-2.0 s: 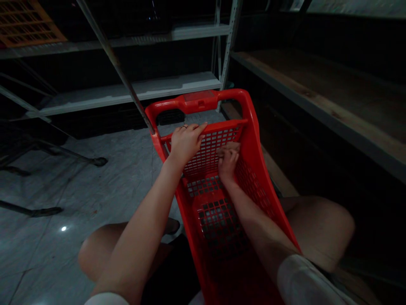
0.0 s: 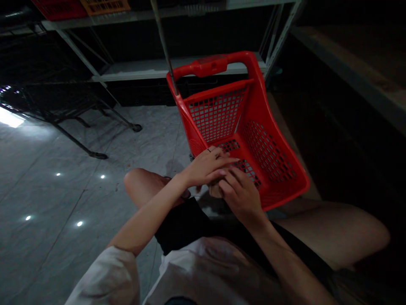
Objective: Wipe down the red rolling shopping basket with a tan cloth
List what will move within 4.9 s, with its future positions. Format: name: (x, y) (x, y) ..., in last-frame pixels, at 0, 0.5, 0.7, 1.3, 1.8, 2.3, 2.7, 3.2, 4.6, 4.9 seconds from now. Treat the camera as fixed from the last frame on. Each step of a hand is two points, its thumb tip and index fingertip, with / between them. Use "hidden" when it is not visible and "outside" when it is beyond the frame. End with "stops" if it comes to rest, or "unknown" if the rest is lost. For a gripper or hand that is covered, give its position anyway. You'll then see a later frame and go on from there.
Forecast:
red rolling shopping basket: (236, 137) (235, 127) (232, 127) (234, 130) (224, 123) (216, 120) (208, 121) (202, 123) (200, 119) (202, 116)
tan cloth: (216, 188) (229, 166) (198, 130) (189, 139) (224, 161) (181, 145) (240, 148) (279, 158) (242, 160) (263, 145)
left hand: (229, 174)/(236, 162) (239, 151)/(229, 153) (203, 115)/(200, 125) (202, 120)/(195, 126) (244, 142)/(234, 145) (215, 125)/(208, 133) (242, 122)/(241, 117) (223, 146)/(208, 146) (215, 166)/(207, 172) (217, 162)/(206, 166)
right hand: (221, 186)/(216, 180) (254, 175)/(261, 177) (252, 169)/(260, 173) (263, 165)/(263, 166) (257, 155)/(262, 158) (250, 148)/(251, 146) (234, 153)/(241, 131) (255, 153)/(246, 144) (240, 153)/(231, 154) (241, 146)/(231, 148)

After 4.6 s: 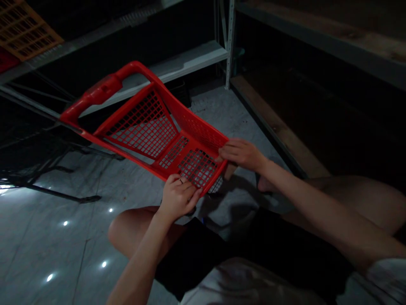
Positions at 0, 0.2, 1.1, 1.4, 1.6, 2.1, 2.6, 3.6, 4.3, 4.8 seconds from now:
red rolling shopping basket: (166, 140) (167, 136) (181, 113) (189, 111) (193, 114) (192, 126) (193, 128) (202, 134) (197, 133) (198, 133)
tan cloth: (228, 166) (245, 142) (219, 150) (221, 151) (223, 168) (232, 129) (226, 110) (240, 112) (236, 118) (230, 123)
left hand: (200, 187)/(195, 195) (202, 180)/(192, 188) (183, 165)/(181, 170) (181, 162)/(179, 169) (179, 168)/(177, 175) (167, 171)/(170, 177) (189, 181)/(189, 178) (208, 196)/(210, 189) (202, 194)/(205, 187) (196, 197)/(199, 188)
right hand: (224, 160)/(216, 163) (222, 152)/(214, 155) (215, 141)/(208, 140) (207, 164)/(195, 162) (214, 164)/(200, 163) (208, 142)/(198, 141) (225, 111)/(217, 107) (237, 131)/(244, 106) (240, 114)/(247, 93) unknown

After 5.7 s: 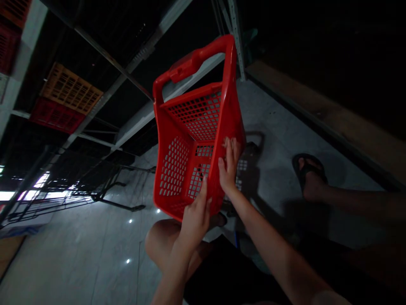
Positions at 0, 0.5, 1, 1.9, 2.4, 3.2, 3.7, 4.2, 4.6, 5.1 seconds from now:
red rolling shopping basket: (198, 140) (191, 135) (188, 133) (185, 131) (187, 133) (192, 134) (188, 129) (185, 128) (184, 121) (190, 122)
tan cloth: (228, 146) (222, 141) (215, 115) (213, 110) (210, 139) (222, 122) (222, 170) (217, 120) (219, 156) (220, 113)
left hand: (208, 201)/(206, 178) (206, 191)/(201, 170) (204, 190)/(198, 171) (207, 177)/(200, 157) (205, 159)/(204, 150) (213, 165)/(209, 153) (207, 146)/(205, 138) (208, 136)/(208, 128) (209, 122)/(207, 115) (209, 139)/(208, 130)
right hand: (219, 158)/(229, 141) (222, 143)/(220, 133) (216, 121)/(212, 106) (211, 115)/(207, 104) (211, 144)/(208, 131) (221, 128)/(220, 114) (222, 168)/(219, 159) (213, 123)/(209, 116) (219, 163)/(215, 155) (219, 114)/(215, 108)

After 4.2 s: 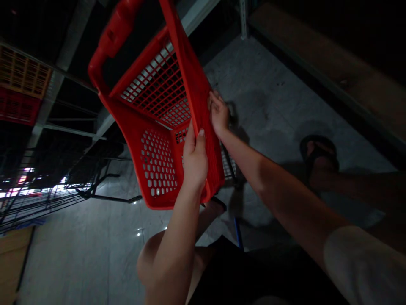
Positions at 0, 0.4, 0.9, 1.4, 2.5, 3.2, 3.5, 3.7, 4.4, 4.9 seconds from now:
red rolling shopping basket: (166, 119) (164, 106) (173, 107) (169, 102) (230, 84) (215, 112) (193, 136) (172, 147) (155, 176) (156, 178)
tan cloth: (213, 100) (218, 152) (216, 89) (228, 140) (292, 151) (325, 191) (328, 151) (280, 106) (238, 126) (250, 186)
left hand: (203, 129)/(201, 115) (202, 106)/(198, 93) (203, 133)/(201, 119) (212, 104)/(211, 90) (273, 180)/(281, 159) (254, 214)/(240, 203) (283, 223)/(261, 205) (276, 181)/(251, 173) (237, 197)/(224, 194) (237, 205)/(227, 205)
right hand: (207, 104)/(202, 94) (218, 162)/(213, 151) (215, 90)/(210, 82) (226, 144)/(221, 129) (285, 156)/(283, 139) (281, 204)/(314, 185) (308, 161)/(316, 132) (279, 109)/(273, 91) (234, 131)/(227, 115) (247, 200)/(247, 180)

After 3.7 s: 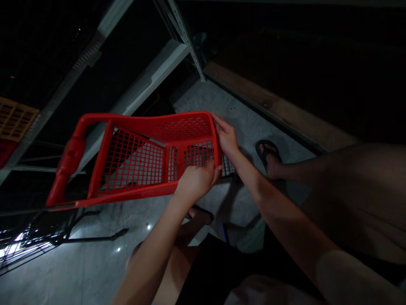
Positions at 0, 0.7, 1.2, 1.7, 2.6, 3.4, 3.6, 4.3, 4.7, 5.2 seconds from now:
red rolling shopping basket: (149, 157) (138, 181) (139, 181) (141, 189) (138, 184) (140, 185) (137, 184) (118, 191) (106, 195) (108, 187)
tan cloth: (216, 124) (197, 139) (207, 175) (204, 170) (200, 161) (199, 159) (203, 172) (188, 163) (176, 147) (152, 171)
left hand: (220, 168)/(210, 168) (201, 186)/(195, 189) (202, 191)/(197, 196) (200, 203)/(197, 206) (192, 191)/(192, 196) (192, 188)/(190, 192) (189, 179)/(187, 184) (178, 142)/(179, 150) (124, 191)/(126, 193) (126, 184)/(127, 186)
right hand: (215, 125)/(210, 116) (195, 142)/(189, 132) (207, 187)/(202, 170) unknown

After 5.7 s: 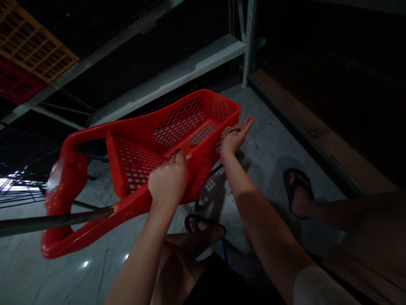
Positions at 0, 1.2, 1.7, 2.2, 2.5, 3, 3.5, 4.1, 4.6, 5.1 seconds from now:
red rolling shopping basket: (162, 157) (184, 174) (172, 176) (169, 175) (169, 170) (166, 179) (176, 176) (177, 175) (183, 173) (179, 173)
tan cloth: hidden (248, 149) (217, 182) (229, 163) (246, 124) (229, 178) (229, 171) (235, 156) (227, 169) (209, 205)
left hand: (185, 159)/(178, 164) (201, 185)/(191, 185) (196, 186)/(189, 186) (208, 174)/(207, 163) (207, 173)/(208, 163) (208, 174)/(209, 164) (211, 176)/(210, 165) (211, 174)/(209, 163) (214, 173)/(212, 168) (211, 169)/(211, 166)

